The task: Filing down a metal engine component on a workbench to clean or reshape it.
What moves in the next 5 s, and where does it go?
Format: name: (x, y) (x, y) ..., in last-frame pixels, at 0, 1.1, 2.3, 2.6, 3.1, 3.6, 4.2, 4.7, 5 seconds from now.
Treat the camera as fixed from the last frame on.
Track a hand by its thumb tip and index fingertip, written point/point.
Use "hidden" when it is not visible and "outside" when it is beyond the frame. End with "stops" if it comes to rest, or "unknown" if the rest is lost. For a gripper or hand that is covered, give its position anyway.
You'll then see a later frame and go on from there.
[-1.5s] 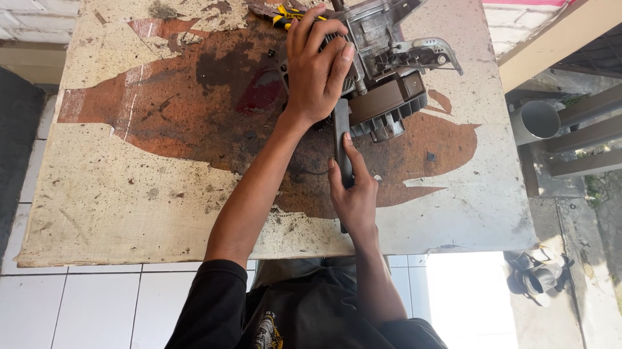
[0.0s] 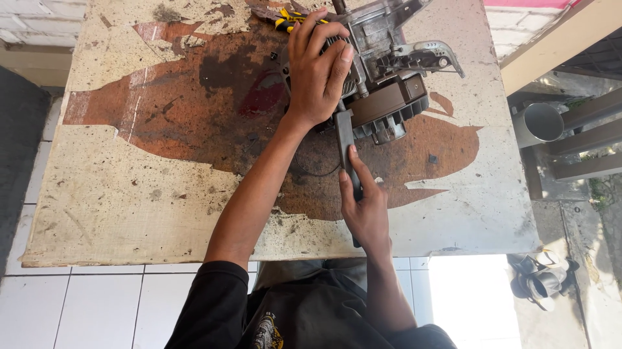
right hand: (342, 173)/(351, 147) (345, 170)/(352, 145) (344, 166)/(351, 144) (344, 167)/(351, 145) (347, 171)/(353, 149) (346, 164)/(353, 142) (360, 170)/(358, 147) (344, 167)/(353, 145) (343, 169)/(352, 147)

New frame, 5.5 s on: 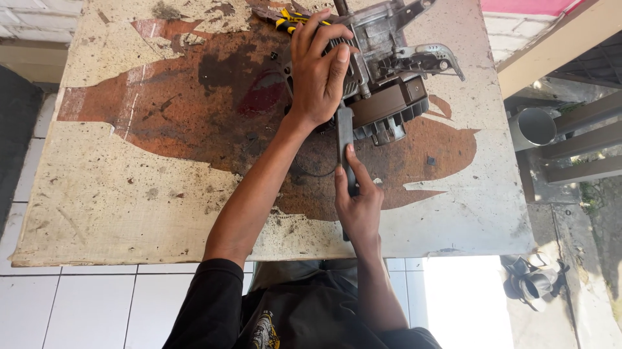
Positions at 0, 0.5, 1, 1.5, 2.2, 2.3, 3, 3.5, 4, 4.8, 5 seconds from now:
long flat dark gray filing tool: (347, 174) (349, 174) (348, 171) (351, 180) (367, 188) (378, 179) (359, 178) (359, 164) (361, 177) stops
right hand: (341, 171)/(349, 150) (342, 172)/(350, 150) (343, 170)/(350, 147) (343, 173)/(351, 151) (358, 181)/(363, 162) (368, 175)/(373, 154) (352, 171)/(362, 148) (352, 166)/(363, 144) (354, 176)/(361, 158) (355, 170)/(366, 146) (353, 176)/(366, 152)

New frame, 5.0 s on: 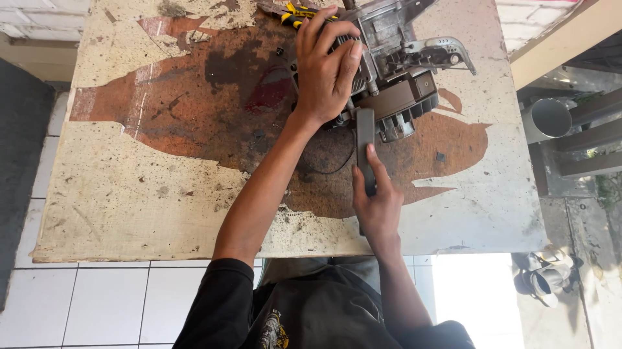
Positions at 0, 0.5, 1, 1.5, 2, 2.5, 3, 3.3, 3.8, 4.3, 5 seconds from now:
long flat dark gray filing tool: (366, 172) (369, 174) (365, 169) (361, 180) (360, 175) (359, 190) (362, 170) (359, 161) (351, 172) (350, 168) (350, 159)
left hand: (358, 49)/(363, 61) (357, 50)/(359, 66) (360, 52)/(359, 70) (358, 54)/(360, 69) (358, 56)/(358, 73) (359, 55)/(358, 72) (359, 55)/(358, 72) (361, 56)/(356, 78) (361, 55)/(357, 73) stops
right hand: (357, 173)/(369, 148) (363, 170)/(371, 146) (365, 168)/(370, 145) (364, 172)/(366, 151) (361, 168)/(368, 144) (352, 191)/(366, 163) (359, 172)/(373, 145) (355, 166)/(373, 141) (349, 167)/(369, 145) (348, 164)/(369, 142) (351, 157)/(373, 135)

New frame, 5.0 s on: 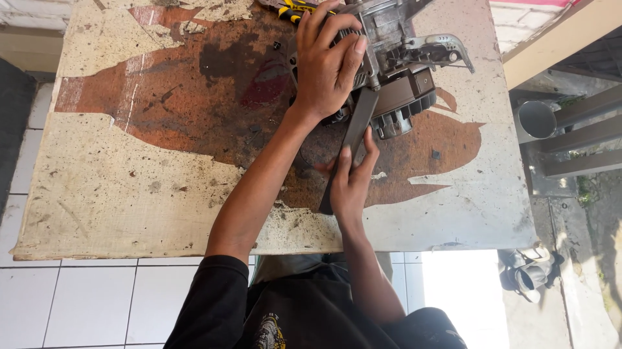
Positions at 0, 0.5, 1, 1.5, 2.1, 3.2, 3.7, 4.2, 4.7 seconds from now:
long flat dark gray filing tool: (348, 151) (352, 163) (348, 158) (353, 150) (357, 162) (356, 165) (395, 140) (373, 150) (374, 162)
right hand: (349, 149)/(371, 127) (347, 158)/(375, 131) (346, 151)/(375, 121) (350, 145)/(377, 116) (354, 151)/(378, 120) (359, 154)/(383, 125) (387, 138)/(413, 110) (369, 144)/(392, 115) (379, 147)/(401, 119)

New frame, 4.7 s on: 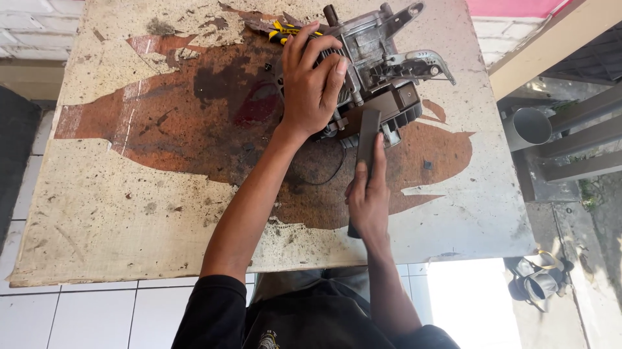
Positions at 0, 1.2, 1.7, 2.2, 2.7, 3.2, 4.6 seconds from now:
long flat dark gray filing tool: (363, 174) (356, 171) (368, 171) (378, 167) (396, 163) (426, 149) (418, 101)
right hand: (367, 159)/(387, 131) (359, 161)/(378, 133) (368, 164)/(388, 134) (379, 159)/(402, 131) (379, 154)/(409, 128) (398, 147)/(408, 118) (370, 87)/(392, 88)

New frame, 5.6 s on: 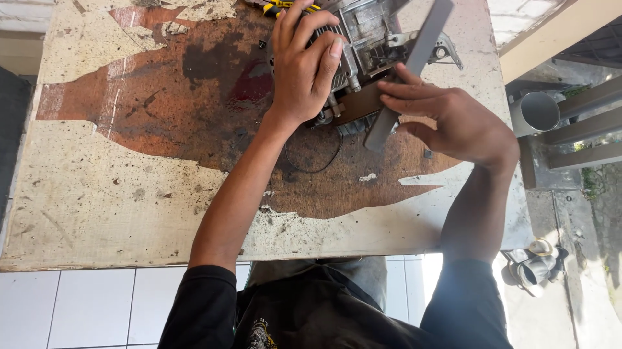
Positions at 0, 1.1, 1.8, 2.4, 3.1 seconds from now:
long flat dark gray filing tool: (409, 75) (461, 41) (422, 65) (453, 50) (433, 63)
right hand: (403, 141)/(380, 103) (389, 75)/(405, 49) (364, 105)/(374, 66) (374, 85)/(409, 60) (362, 95)/(401, 65)

